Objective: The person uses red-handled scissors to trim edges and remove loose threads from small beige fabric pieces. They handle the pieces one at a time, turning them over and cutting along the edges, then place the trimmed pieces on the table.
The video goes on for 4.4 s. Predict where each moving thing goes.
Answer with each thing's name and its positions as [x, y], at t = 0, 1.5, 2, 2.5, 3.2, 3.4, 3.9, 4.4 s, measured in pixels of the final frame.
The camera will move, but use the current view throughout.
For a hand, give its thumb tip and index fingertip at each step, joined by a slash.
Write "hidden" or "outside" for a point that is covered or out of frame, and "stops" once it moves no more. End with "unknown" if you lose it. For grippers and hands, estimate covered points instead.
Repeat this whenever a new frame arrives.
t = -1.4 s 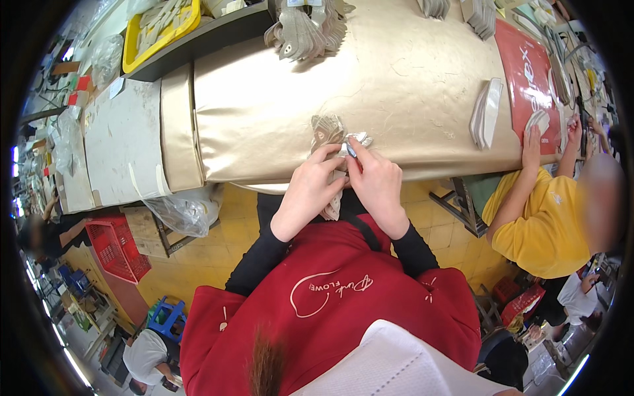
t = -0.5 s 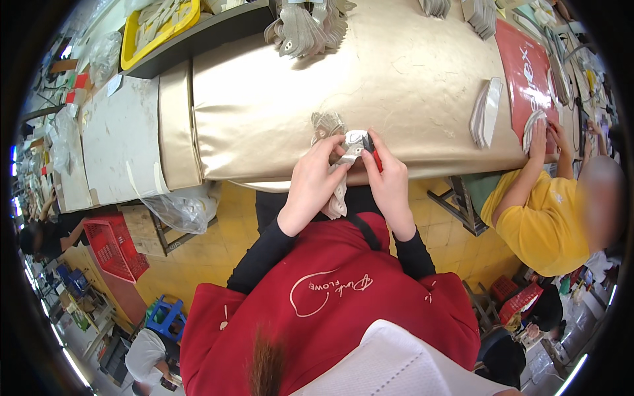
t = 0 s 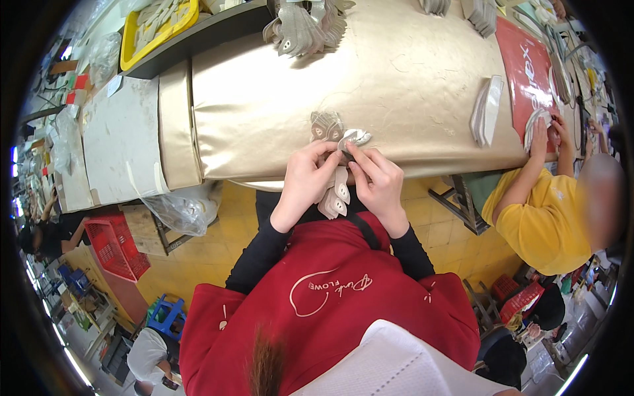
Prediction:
red-handled thread snips: [357, 158] [376, 151] [375, 147] [383, 147] [366, 152] [365, 149] [366, 169] [369, 154]
left hand: [338, 153]/[338, 147] [339, 170]/[336, 174] [345, 169]/[341, 148] [333, 146]/[321, 130] [339, 152]/[341, 140] [342, 153]/[345, 144] [335, 152]/[333, 134] [339, 156]/[335, 136]
right hand: [354, 163]/[348, 142] [359, 148]/[372, 123] [351, 152]/[352, 146] [368, 137]/[366, 119] [348, 147]/[347, 135] [346, 141]/[344, 139] [356, 177]/[347, 168] [354, 150]/[354, 130]

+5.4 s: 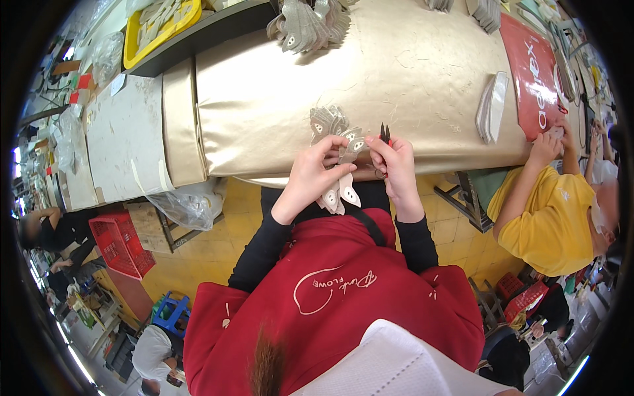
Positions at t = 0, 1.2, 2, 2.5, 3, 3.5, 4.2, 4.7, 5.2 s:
red-handled thread snips: [385, 140] [364, 153] [369, 152] [381, 155] [374, 151] [379, 155] stops
left hand: [353, 168]/[348, 144] [341, 163]/[345, 166] [342, 164]/[341, 169] [347, 156]/[346, 137] stops
right hand: [368, 137]/[371, 147] [367, 155]/[357, 136] [370, 149]/[360, 138] [375, 151]/[371, 133] [373, 150]/[367, 134] [375, 152]/[371, 138] [373, 150]/[373, 143] stops

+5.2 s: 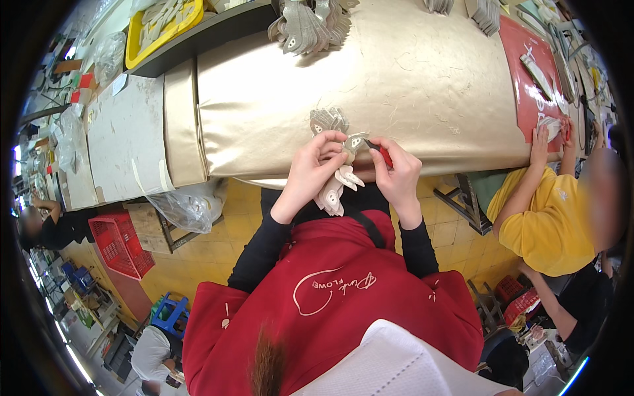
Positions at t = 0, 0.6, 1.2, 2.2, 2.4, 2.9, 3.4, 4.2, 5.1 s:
red-handled thread snips: [381, 153] [379, 157] [382, 149] [383, 145] [379, 159] [371, 156] [369, 159] [373, 156] [378, 159]
left hand: [346, 156]/[345, 139] [346, 158]/[345, 142] [336, 159]/[343, 157] [348, 156]/[345, 138] [347, 154]/[346, 137] [346, 154]/[349, 144] [345, 153]/[347, 145] [345, 154]/[348, 146] [341, 144]/[346, 137]
right hand: [374, 148]/[375, 141] [374, 151]/[375, 145] [363, 146]/[371, 124] [370, 146]/[378, 125] [370, 156]/[367, 138] [364, 160]/[350, 143] [367, 158]/[357, 147] [367, 161]/[352, 145] [368, 150]/[370, 118]

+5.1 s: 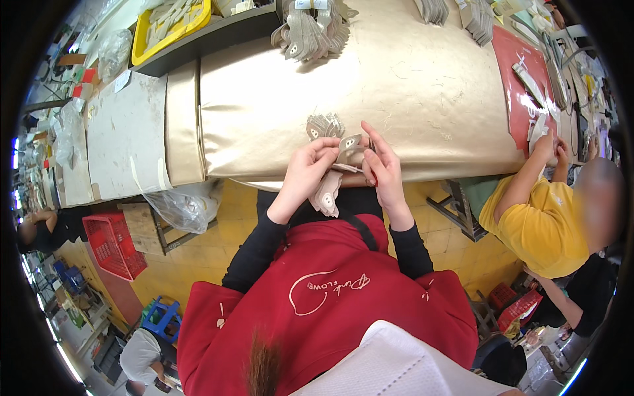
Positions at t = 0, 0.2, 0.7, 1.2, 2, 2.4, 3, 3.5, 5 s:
red-handled thread snips: [372, 163] [378, 158] [342, 203] [365, 168] [377, 160] [373, 155] [379, 161] [384, 137] [379, 166]
bunch of beige fabric pieces: [334, 163] [332, 164] [333, 162] [338, 154] [338, 152] [336, 149] [339, 158] [333, 153] [318, 164]
left hand: [336, 149]/[341, 142] [332, 143]/[341, 138] [328, 140]/[339, 137] [325, 138]/[337, 136] [337, 144]/[345, 153] [351, 177]/[349, 142] [331, 161]/[320, 139] [321, 139]/[335, 137] [328, 166]/[322, 146]
right hand: [363, 154]/[365, 124] [370, 155]/[374, 124] [334, 194]/[321, 178] [339, 170]/[364, 130] [348, 160]/[368, 124] [344, 162]/[354, 138] [349, 164]/[358, 152] [359, 137]/[366, 127] [350, 161]/[350, 160]

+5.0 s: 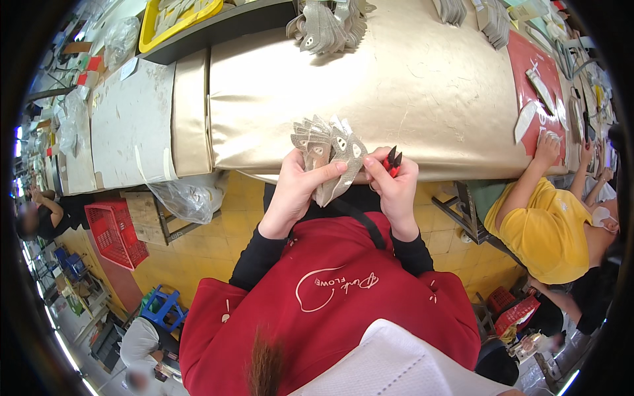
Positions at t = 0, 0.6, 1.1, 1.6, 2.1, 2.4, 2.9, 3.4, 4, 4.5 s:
red-handled thread snips: [392, 165] [369, 157] [367, 160] [379, 164] [396, 153] [376, 157] [370, 156] [363, 159] [382, 161] [398, 140]
left hand: [341, 163]/[335, 142] [342, 168]/[335, 147] [342, 171]/[336, 150] [342, 170]/[337, 150] [331, 162]/[331, 145] [336, 166]/[333, 148] [340, 169]/[335, 152] [341, 169]/[336, 151] [325, 155]/[335, 144] [317, 150]/[334, 143]
right hand: [364, 159]/[363, 158] [368, 161]/[361, 137] [367, 163]/[355, 150] [364, 161]/[367, 137] [381, 150]/[382, 125] [375, 159]/[368, 132] [366, 167]/[345, 143] [366, 159]/[358, 148] [365, 168]/[365, 159] [388, 145]/[390, 122]

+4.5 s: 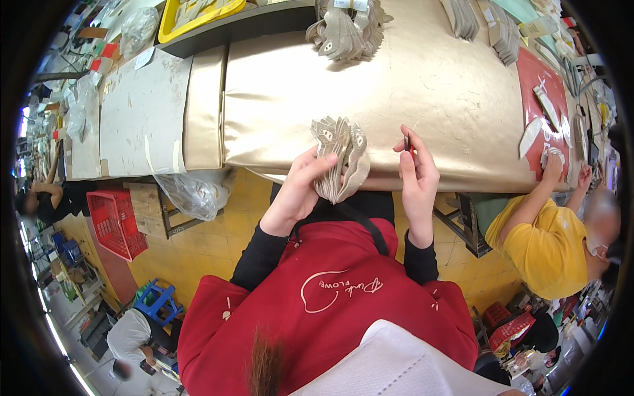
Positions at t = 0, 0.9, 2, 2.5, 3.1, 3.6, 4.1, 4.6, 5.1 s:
red-handled thread snips: [408, 148] [383, 161] [380, 166] [390, 165] [402, 164] [399, 175] [389, 182] [369, 170] hidden
bunch of beige fabric pieces: [340, 158] [342, 167] [343, 171] [344, 170] [344, 169] [339, 166] stops
left hand: [329, 153]/[346, 147] [345, 171]/[350, 158] [346, 174]/[348, 165] [345, 174]/[347, 167] [339, 177]/[340, 162] [335, 175]/[336, 153] [331, 171]/[336, 147] [331, 175]/[336, 152] [333, 177]/[338, 150]
right hand: [398, 153]/[402, 131] [370, 167]/[358, 147] [382, 171]/[365, 154] [382, 170]/[369, 156] [389, 162]/[389, 139] [384, 177]/[381, 150] [383, 185]/[372, 157] [370, 170]/[360, 150] [366, 166]/[357, 146]

